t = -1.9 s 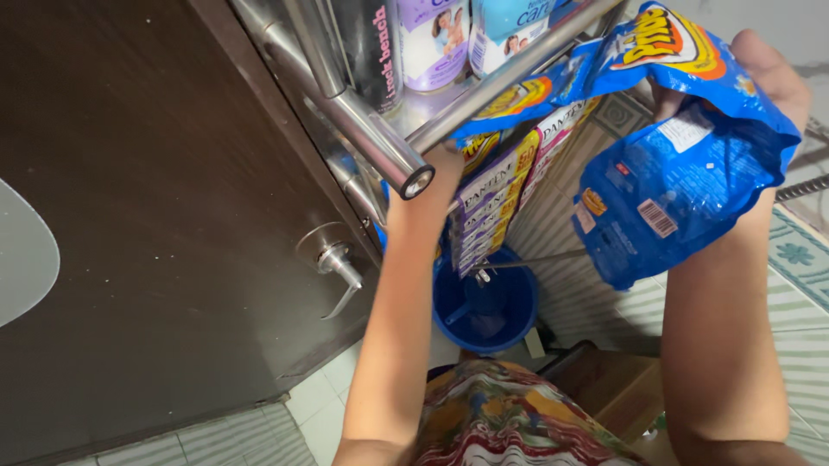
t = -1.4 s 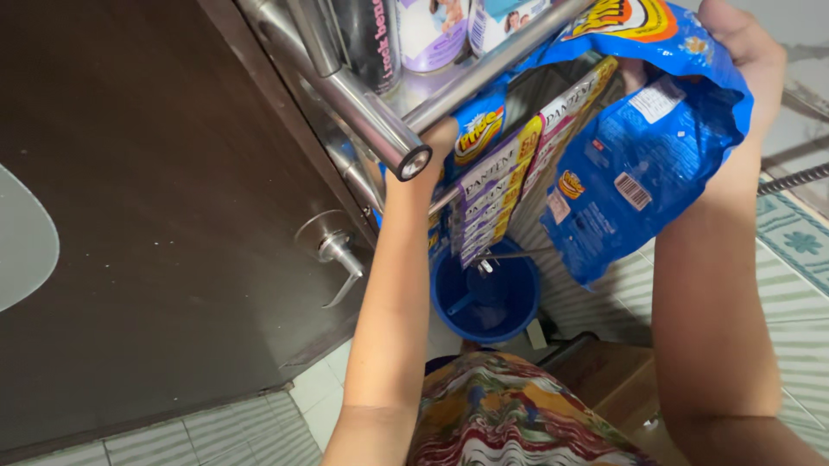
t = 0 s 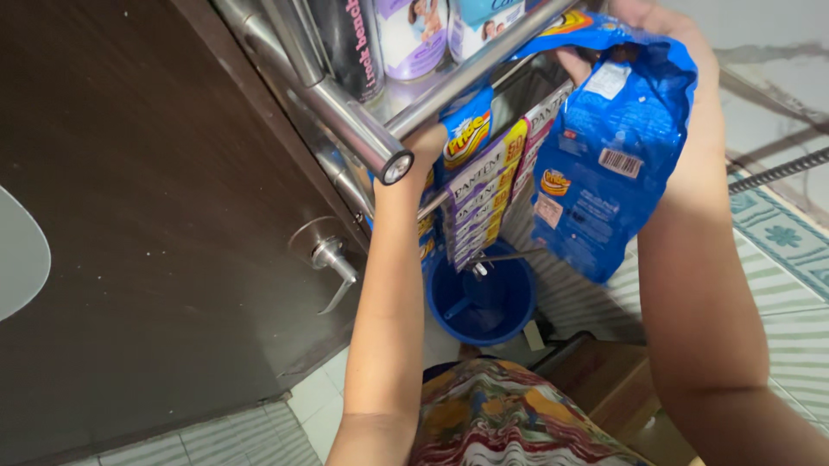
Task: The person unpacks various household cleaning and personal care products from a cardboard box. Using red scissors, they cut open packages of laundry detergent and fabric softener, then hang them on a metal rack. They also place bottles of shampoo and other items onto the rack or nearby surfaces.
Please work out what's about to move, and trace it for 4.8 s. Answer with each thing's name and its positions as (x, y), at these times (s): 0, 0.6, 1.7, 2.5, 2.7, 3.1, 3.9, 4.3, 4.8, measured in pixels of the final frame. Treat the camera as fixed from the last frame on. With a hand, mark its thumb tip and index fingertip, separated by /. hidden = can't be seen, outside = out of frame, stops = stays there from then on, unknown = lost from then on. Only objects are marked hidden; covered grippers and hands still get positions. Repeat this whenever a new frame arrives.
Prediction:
blue Pride detergent sachet strip: (628, 78) (591, 75) (531, 87) (522, 79) (521, 93) (500, 77) (477, 98) (481, 105) (475, 108)
left hand: (442, 112)/(435, 105) (444, 130)/(440, 78) (512, 188)/(487, 122) (428, 128)/(434, 115) (445, 142)/(448, 124) (494, 110)/(473, 86) (460, 127)/(439, 89) (469, 145)/(459, 65) (478, 122)/(465, 79)
right hand: (619, 7)/(590, 23) (644, 2)/(616, 12) (588, 4)/(581, 12) (603, 0)/(587, 15) outside/(591, 14) (536, 31)/(554, 35) (497, 82)/(493, 74) (496, 97)/(502, 90) (491, 111)/(519, 108)

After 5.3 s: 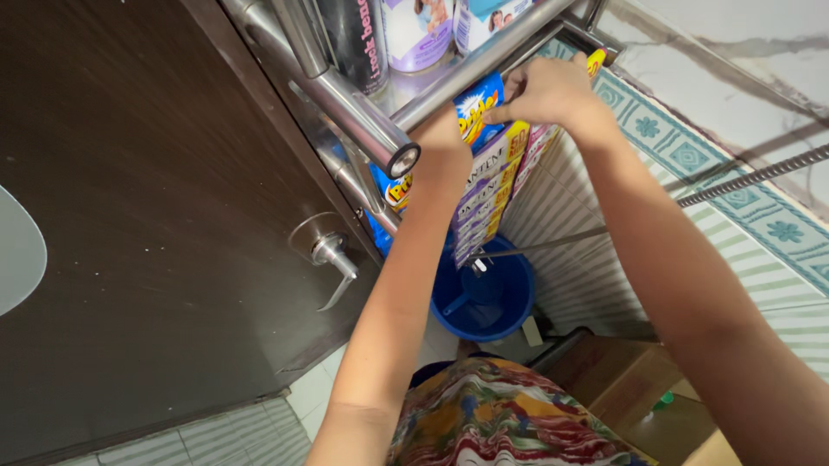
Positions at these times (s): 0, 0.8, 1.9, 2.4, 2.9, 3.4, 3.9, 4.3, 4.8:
blue Pride detergent sachet strip: (477, 114) (477, 113) (485, 116) (485, 123) (449, 179) stops
open cardboard box: (635, 399) (635, 399) (635, 399) (635, 399) (635, 399) (635, 399) (635, 399) outside (575, 419)
left hand: (476, 138)/(447, 78) (469, 117)/(447, 90) (472, 130)/(455, 99) (472, 130)/(452, 110) (594, 226)/(600, 201) outside outside outside (616, 435)/(613, 407)
right hand: (492, 121)/(516, 110) (497, 91)/(509, 71) (504, 104)/(498, 75) (520, 92)/(521, 73) (682, 218)/(683, 214) outside outside outside outside

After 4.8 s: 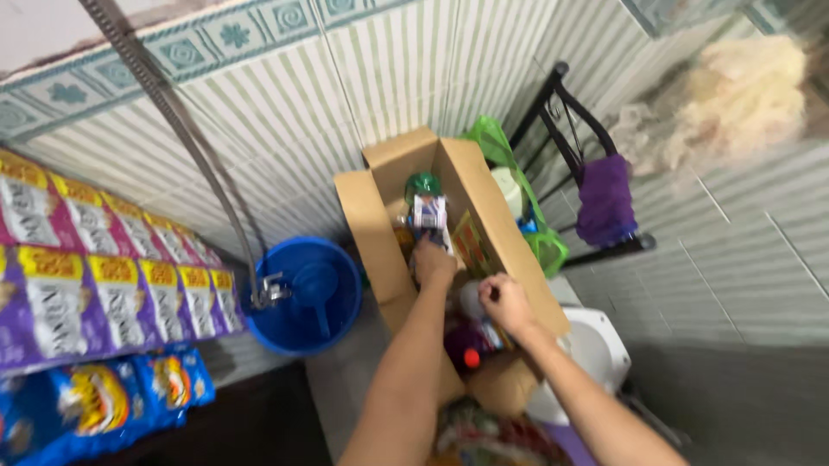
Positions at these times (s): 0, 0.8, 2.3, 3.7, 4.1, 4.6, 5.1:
light blue Downy sachet strip: (427, 237) (427, 241) (404, 258) (389, 248) (397, 275) (405, 415) outside
red-handled scissors: hidden hidden hidden hidden (453, 289) (499, 310) (490, 313)
left hand: (446, 254)/(427, 240) (450, 261)/(423, 245) (426, 258)/(413, 251) (412, 254)/(405, 239) (401, 265)/(406, 250) (390, 275)/(436, 248) (391, 266)/(451, 227)
right hand: (486, 293)/(484, 289) (488, 287)/(482, 281) (467, 333)/(467, 330) (413, 294)/(416, 289) (451, 295)/(456, 295) (490, 339)/(488, 305) (491, 341)/(505, 335)

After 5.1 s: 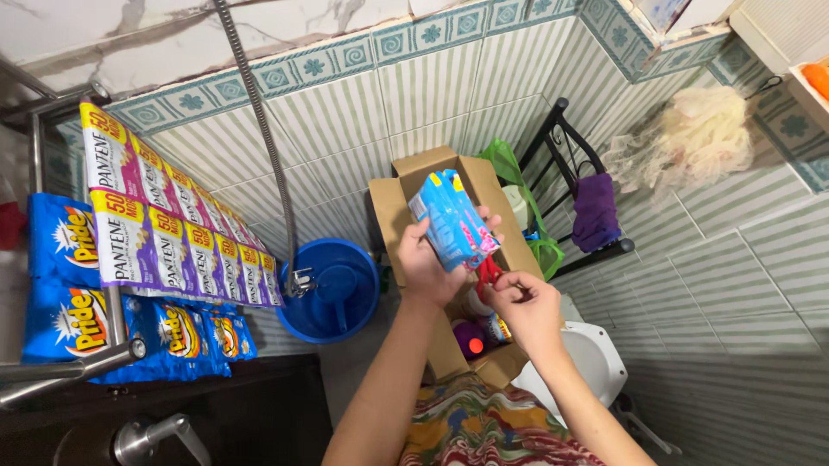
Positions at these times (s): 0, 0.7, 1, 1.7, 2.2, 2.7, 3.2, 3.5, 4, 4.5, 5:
light blue Downy sachet strip: (452, 220) (450, 202) (447, 194) (465, 200) (460, 204) (435, 196) (442, 212) (450, 221) (498, 234) (529, 251) (525, 258)
red-handled scissors: (488, 271) (525, 270) (516, 272) (503, 255) (503, 259) (492, 276) (467, 302) hidden hidden hidden hidden
left hand: (423, 220)/(464, 199) (414, 188)/(455, 176) (411, 181)/(453, 170) (437, 190)/(482, 171) (428, 189)/(470, 169) (401, 185)/(431, 167) (407, 200)/(440, 194) (426, 208)/(439, 200) (420, 209)/(419, 207) (448, 266)/(427, 247) (430, 339)/(435, 330)
right hand: (488, 291)/(498, 287) (566, 297)/(516, 313) (565, 293)/(500, 308) (529, 291)/(499, 308) (520, 293)/(520, 320) (493, 293)/(497, 299) (471, 297)/(474, 303) (502, 227)/(475, 221) (518, 236)/(507, 223) (548, 254)/(531, 241) (537, 261)/(526, 250)

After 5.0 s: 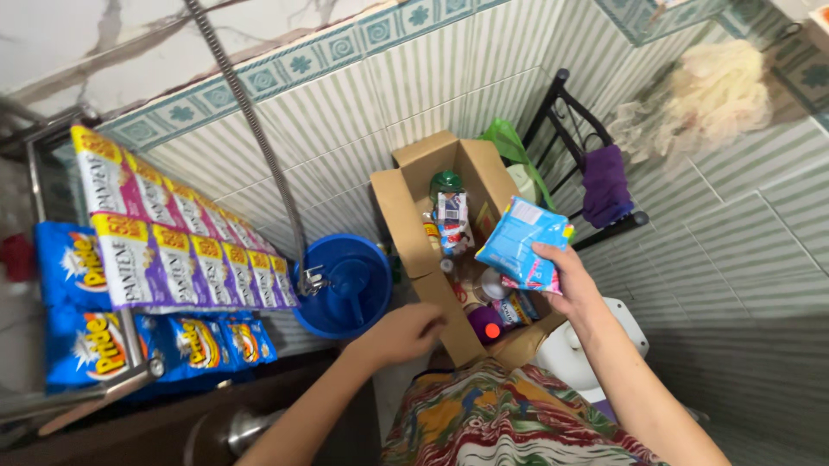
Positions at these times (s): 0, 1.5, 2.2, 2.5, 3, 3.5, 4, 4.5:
light blue Downy sachet strip: (526, 243) (513, 251) (490, 258) (481, 264) (467, 258) (450, 253) (461, 257) (457, 244)
left hand: (434, 332)/(439, 323) (427, 353)/(426, 321) (434, 232)/(430, 227) (440, 219)/(445, 226) (468, 233)/(467, 222) (443, 232)/(443, 216) (451, 231)/(449, 205) (452, 238)/(447, 195)
right hand: (538, 247)/(527, 234) (514, 254)/(511, 236) (526, 263)/(513, 247) (507, 275)/(493, 259) (482, 285)/(490, 281) (485, 290)/(491, 283) (495, 270)/(476, 260) (479, 265)/(483, 264)

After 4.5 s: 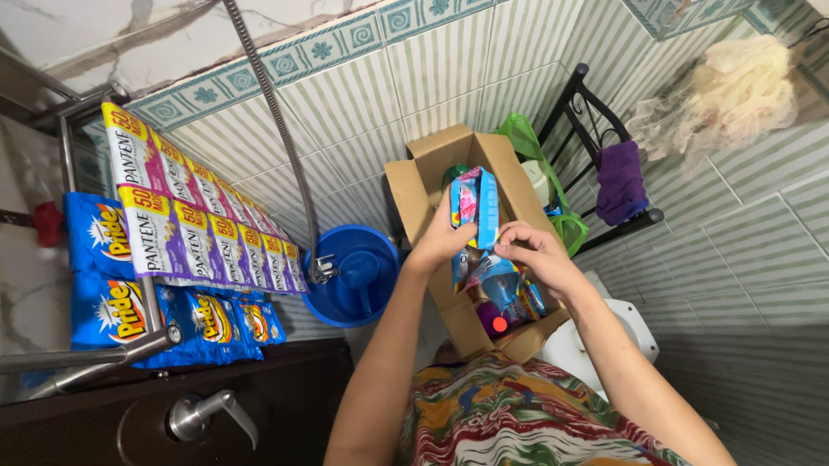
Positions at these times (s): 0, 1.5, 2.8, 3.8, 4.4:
light blue Downy sachet strip: (478, 230) (434, 216) (422, 266) (270, 324) (221, 271)
left hand: (473, 225)/(470, 182) (357, 152)/(395, 152) (363, 312)/(380, 298) (213, 335)/(214, 303) (189, 337)/(176, 304)
right hand: (499, 252)/(503, 251) (528, 293)/(523, 276) (428, 245)/(398, 246) (303, 253)/(297, 254) (254, 302)/(213, 248)

